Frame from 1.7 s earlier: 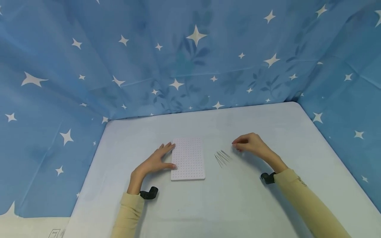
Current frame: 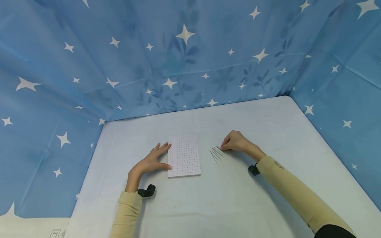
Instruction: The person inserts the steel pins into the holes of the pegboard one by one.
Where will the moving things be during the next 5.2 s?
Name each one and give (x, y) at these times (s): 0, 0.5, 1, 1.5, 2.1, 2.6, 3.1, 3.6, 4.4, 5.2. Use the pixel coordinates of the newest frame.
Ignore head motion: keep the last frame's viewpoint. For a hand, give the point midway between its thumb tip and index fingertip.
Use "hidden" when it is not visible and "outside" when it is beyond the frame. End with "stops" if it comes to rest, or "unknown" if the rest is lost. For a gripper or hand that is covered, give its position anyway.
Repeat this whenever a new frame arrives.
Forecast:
thin steel pin: (220, 149) (220, 149) (220, 150) (221, 149) (220, 149) (220, 149) (221, 148) (220, 146) (216, 142) (205, 139)
right hand: (225, 149) (225, 149) (225, 151) (226, 150) (225, 150) (225, 150) (226, 149) (226, 146) (219, 140) (208, 138)

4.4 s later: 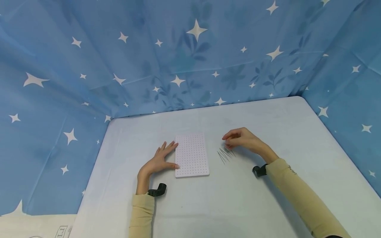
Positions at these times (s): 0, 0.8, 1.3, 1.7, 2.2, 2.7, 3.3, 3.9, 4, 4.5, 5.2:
thin steel pin: (225, 143) (214, 140) (207, 137) (203, 138) (197, 138) (193, 139) stops
right hand: (228, 141) (216, 138) (211, 135) (206, 136) (199, 137) (196, 138) (194, 140) (195, 142) (195, 142) (198, 141) (205, 142)

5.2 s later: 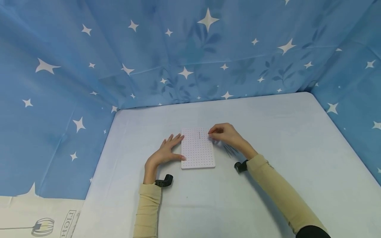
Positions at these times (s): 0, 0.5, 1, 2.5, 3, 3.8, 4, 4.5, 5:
right hand: (212, 136) (217, 136) (222, 136) (241, 142) (241, 143) (242, 144) (243, 145) (241, 143) (237, 141)

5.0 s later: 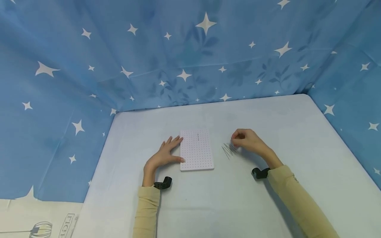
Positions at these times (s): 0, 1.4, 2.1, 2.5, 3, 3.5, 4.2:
thin steel pin: (231, 142) (214, 136) (205, 138) (200, 138) (198, 139) stops
right hand: (235, 142) (218, 135) (209, 136) (205, 136) (202, 136) (202, 138) (200, 140)

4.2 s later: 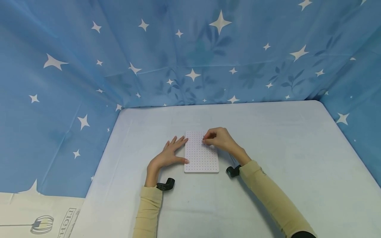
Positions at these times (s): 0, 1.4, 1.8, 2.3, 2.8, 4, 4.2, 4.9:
right hand: (206, 142) (216, 141) (224, 144) (231, 146) (237, 146) (243, 150) stops

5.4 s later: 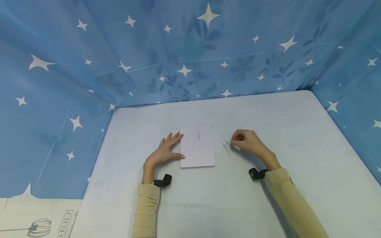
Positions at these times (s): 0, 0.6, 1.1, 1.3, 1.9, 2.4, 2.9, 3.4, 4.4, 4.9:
thin steel pin: (231, 141) (229, 139) (222, 139) (219, 139) (211, 137) (207, 138) (203, 138) (201, 138) (198, 139) (198, 139)
right hand: (236, 142) (232, 139) (226, 139) (223, 137) (214, 135) (210, 135) (207, 134) (204, 136) (201, 139) (201, 139)

